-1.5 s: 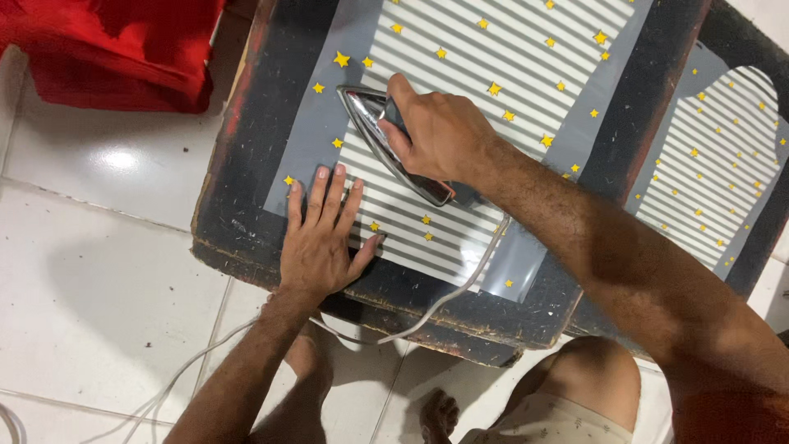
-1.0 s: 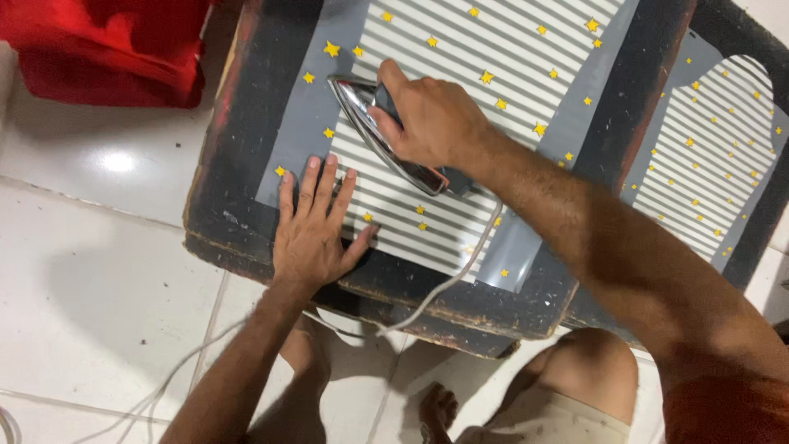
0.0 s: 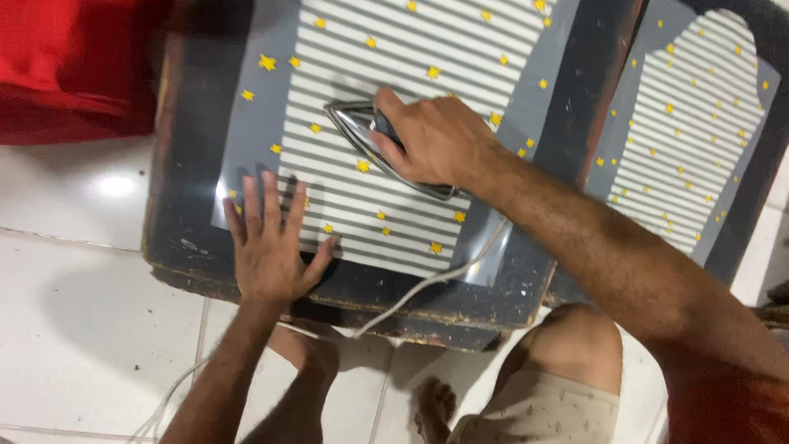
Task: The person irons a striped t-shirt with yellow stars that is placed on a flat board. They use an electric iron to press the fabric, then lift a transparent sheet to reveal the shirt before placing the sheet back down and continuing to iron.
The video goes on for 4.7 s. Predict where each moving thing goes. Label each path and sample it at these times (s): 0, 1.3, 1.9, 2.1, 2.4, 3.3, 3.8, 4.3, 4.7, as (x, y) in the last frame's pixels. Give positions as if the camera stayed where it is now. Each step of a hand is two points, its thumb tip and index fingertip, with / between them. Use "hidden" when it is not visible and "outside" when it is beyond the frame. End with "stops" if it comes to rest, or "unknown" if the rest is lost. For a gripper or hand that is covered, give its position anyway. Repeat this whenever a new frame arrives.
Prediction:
electric iron: (394, 147) (421, 169) (420, 167) (418, 167) (418, 170) (413, 166) (358, 108) (343, 95) (343, 94)
left hand: (331, 239)/(303, 182) (337, 238)/(305, 183) (335, 237)/(309, 186) (335, 237)/(309, 186) (335, 238)/(308, 187) (333, 237)/(305, 186) (327, 237)/(301, 185) (329, 235)/(297, 180) (323, 200)/(281, 147)
right hand: (378, 137)/(387, 112) (409, 168)/(413, 144) (406, 169)/(414, 144) (407, 169)/(414, 144) (406, 166)/(412, 140) (402, 168)/(416, 142) (337, 88)/(357, 64) (319, 62)/(336, 45) (315, 63)/(336, 45)

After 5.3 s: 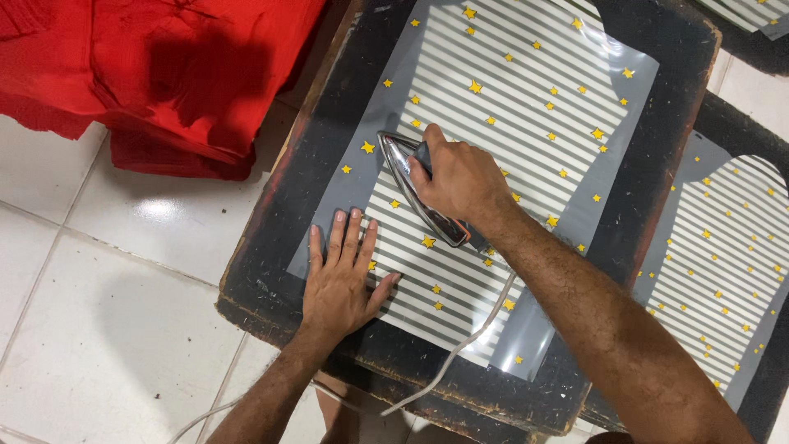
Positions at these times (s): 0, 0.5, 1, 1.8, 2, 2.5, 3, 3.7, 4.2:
electric iron: (429, 187) (430, 187) (430, 190) (483, 168) (531, 172) (529, 182) (527, 186) (526, 184) (525, 180)
left hand: (399, 275)/(375, 221) (398, 274)/(376, 221) (383, 261)/(367, 218) (413, 283)/(398, 229) stops
right hand: (413, 160)/(432, 150) (416, 161)/(432, 149) (415, 162)/(431, 149) (471, 120)/(479, 126) (526, 122)/(539, 128) (527, 152)/(538, 148) stops

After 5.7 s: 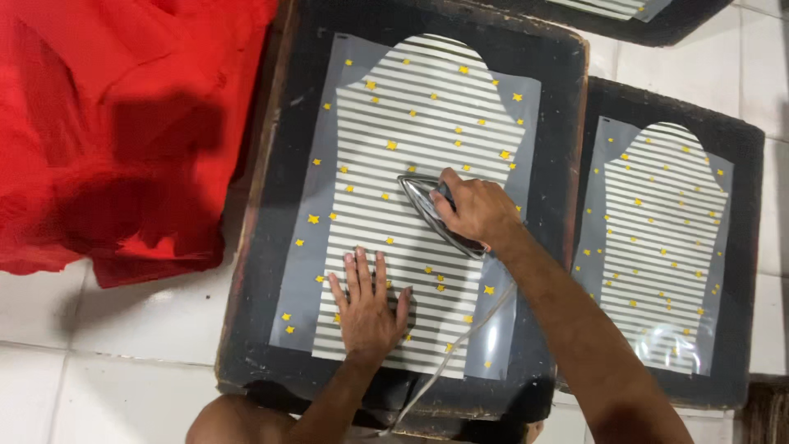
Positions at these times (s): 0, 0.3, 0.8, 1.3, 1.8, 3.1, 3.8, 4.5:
electric iron: (445, 213) (447, 217) (455, 214) (455, 218) (460, 217) (426, 170) (460, 173) (510, 194)
left hand: (410, 294)/(381, 256) (412, 294)/(382, 255) (417, 290)/(387, 251) (408, 288)/(386, 256) (392, 284)/(366, 267) (383, 274)/(359, 262) (385, 259)/(357, 249) (385, 259)/(356, 248)
right hand: (438, 200)/(447, 188) (440, 205)/(445, 185) (444, 203)/(445, 184) (437, 206)/(441, 180) (444, 209)/(449, 190) (405, 149)/(415, 125) (445, 163)/(457, 137) (504, 173)/(521, 164)

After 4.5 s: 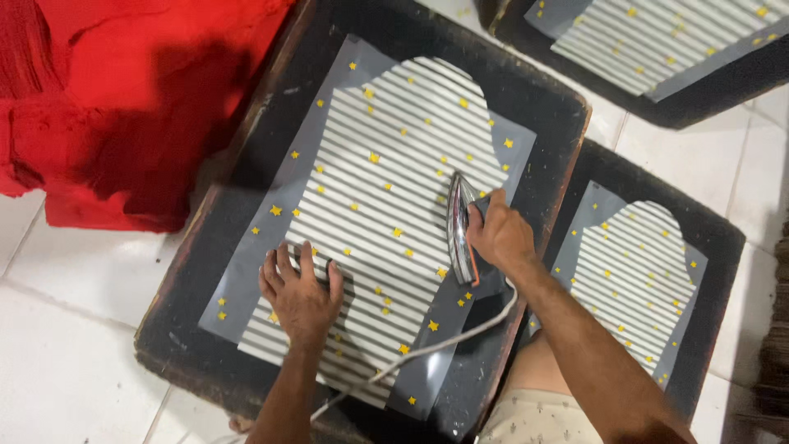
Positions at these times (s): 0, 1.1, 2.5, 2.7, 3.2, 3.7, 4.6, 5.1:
electric iron: (473, 231) (475, 202) (340, 185) (340, 186) (338, 212) (381, 149) stops
left hand: (332, 264)/(306, 245) (334, 263)/(314, 243) (318, 264)/(293, 243) (318, 265)/(296, 245) (321, 264)/(298, 235) (320, 263)/(299, 234) (320, 263)/(298, 234) (304, 264)/(293, 236)
right hand: (471, 209)/(492, 204) (486, 166)/(498, 173) (317, 150)/(340, 142) (315, 158)/(336, 151) (313, 187)/(331, 178) (374, 103)/(390, 113) (372, 102)/(394, 106) (372, 104)/(394, 104)

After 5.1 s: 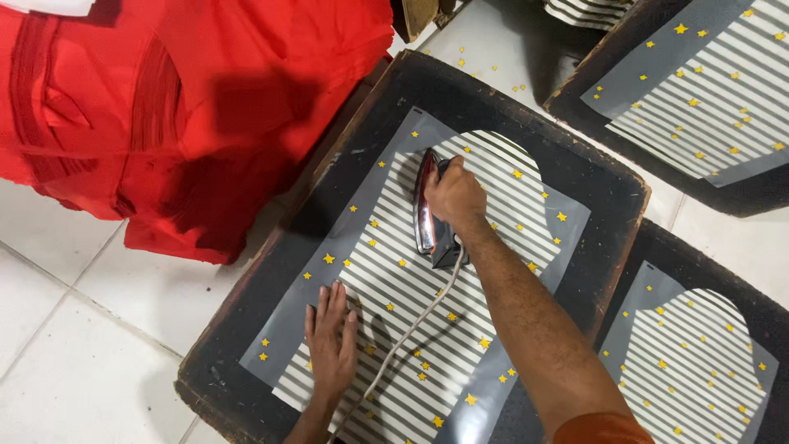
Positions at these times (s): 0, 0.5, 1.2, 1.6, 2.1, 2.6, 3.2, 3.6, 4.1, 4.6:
electric iron: (436, 208) (437, 214) (438, 209) (443, 209) (511, 229) (548, 256) (472, 186) (511, 204) (554, 249) (496, 197)
left hand: (353, 319)/(345, 289) (386, 299)/(364, 261) (385, 299)/(365, 260) (402, 272)/(381, 244) (411, 275)/(391, 238) (410, 272)/(391, 235) (409, 271)/(389, 234) (411, 271)/(389, 236) (412, 272)/(390, 237) (413, 273)/(396, 235)
right hand: (434, 171)/(453, 173) (433, 170)/(457, 168) (433, 176)/(448, 175) (435, 176)/(453, 179) (508, 201)/(530, 195) (553, 226)/(569, 235) (471, 145)/(488, 146) (519, 171)/(535, 178) (569, 219)/(584, 230) (505, 160)/(520, 166)

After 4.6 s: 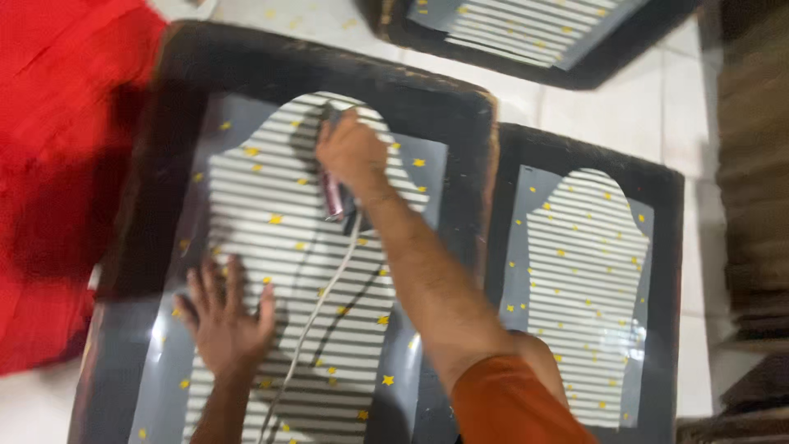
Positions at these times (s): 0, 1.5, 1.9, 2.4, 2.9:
electric iron: (338, 166) (386, 199) (399, 190) (318, 170) (293, 188)
right hand: (326, 125)/(351, 123) (371, 172)/(394, 166) (391, 163)/(412, 160) (292, 135)/(316, 126) (260, 165)/(286, 151)

